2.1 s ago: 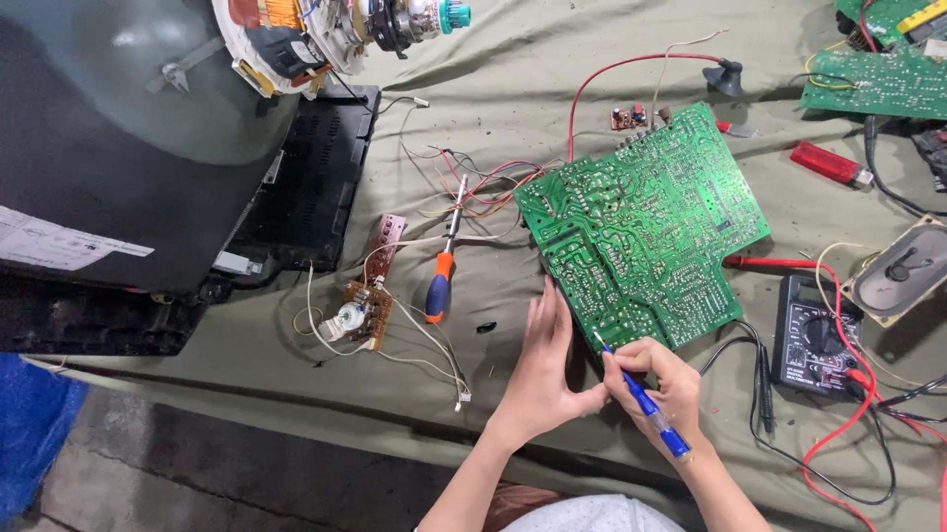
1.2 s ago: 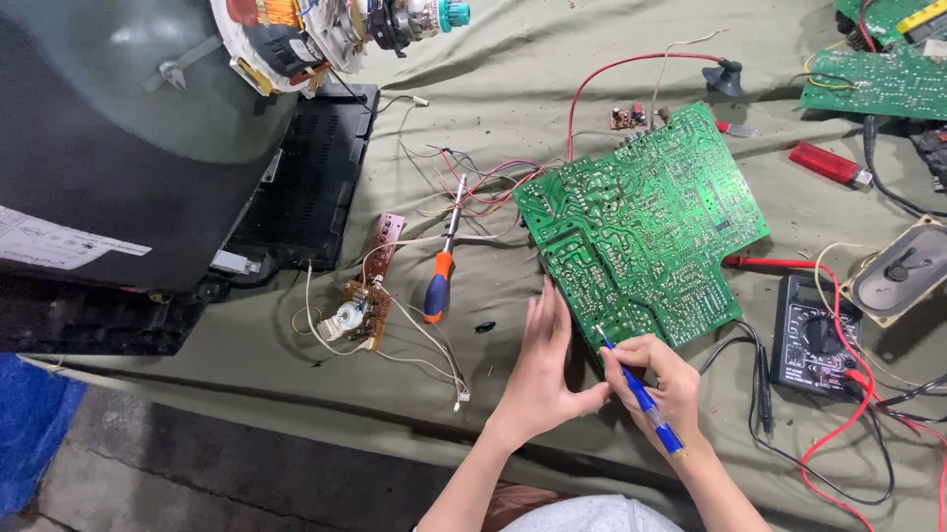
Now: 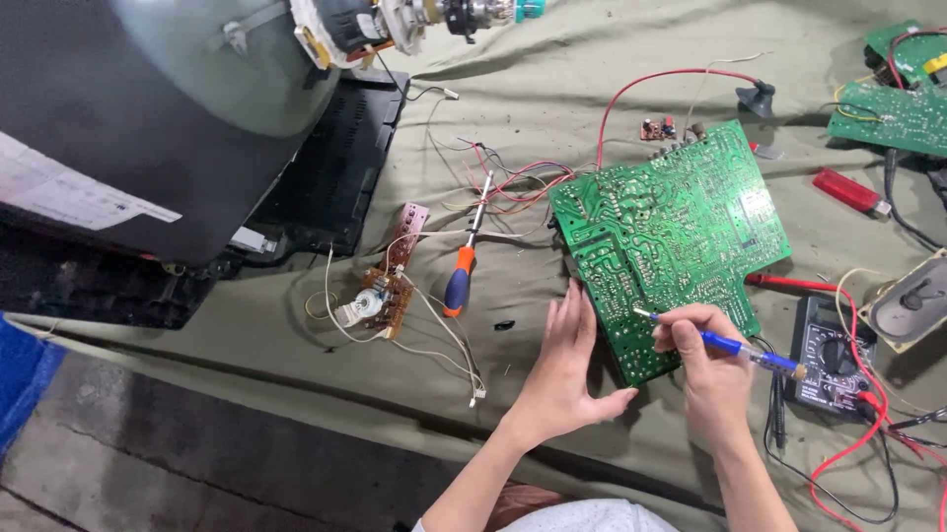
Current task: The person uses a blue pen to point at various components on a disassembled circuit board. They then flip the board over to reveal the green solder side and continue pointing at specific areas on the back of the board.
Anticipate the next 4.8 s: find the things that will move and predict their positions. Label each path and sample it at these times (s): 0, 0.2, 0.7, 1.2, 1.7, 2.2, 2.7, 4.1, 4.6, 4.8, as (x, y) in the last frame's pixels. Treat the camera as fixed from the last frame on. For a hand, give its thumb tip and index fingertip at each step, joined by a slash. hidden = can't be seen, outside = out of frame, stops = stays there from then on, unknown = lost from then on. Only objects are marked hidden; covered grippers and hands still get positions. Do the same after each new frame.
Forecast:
blue pen: (721, 341) (720, 330) (697, 333) (702, 335) (700, 334) (699, 337) (701, 340) (681, 410) stops
right hand: (678, 320)/(663, 323) (681, 314)/(678, 322) (661, 328)/(650, 331) (664, 326)/(655, 330) (664, 326)/(653, 336) (662, 331)/(652, 336) (666, 331)/(654, 338) (647, 361)/(655, 371) (649, 362)/(653, 365) (647, 361)/(653, 359)

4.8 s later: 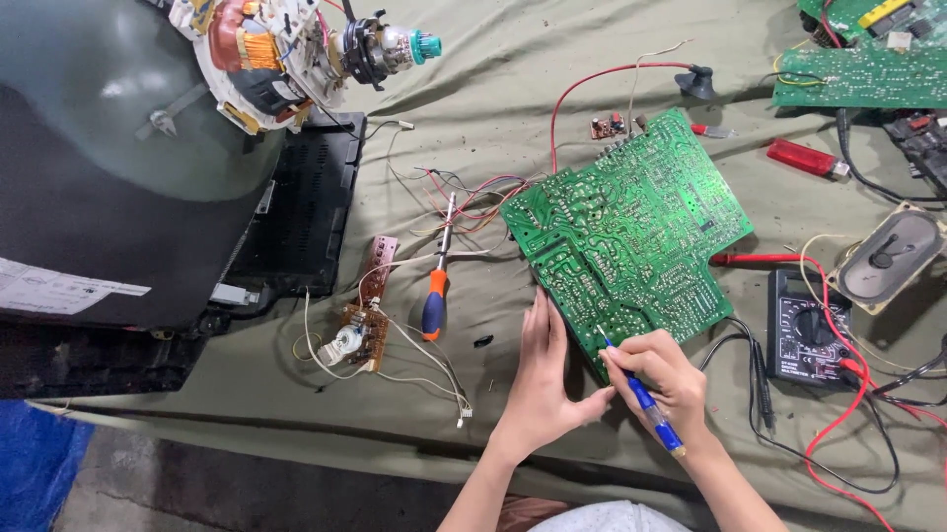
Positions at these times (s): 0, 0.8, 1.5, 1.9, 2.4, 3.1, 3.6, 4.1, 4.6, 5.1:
right hand: (607, 361)/(611, 358) (613, 364)/(622, 371) (615, 367)/(624, 374) (615, 368)/(623, 375) (610, 369)/(619, 373) (611, 361)/(623, 371) (610, 360)/(621, 373) (610, 360)/(621, 370) (613, 362)/(624, 374) (616, 366)/(624, 378)

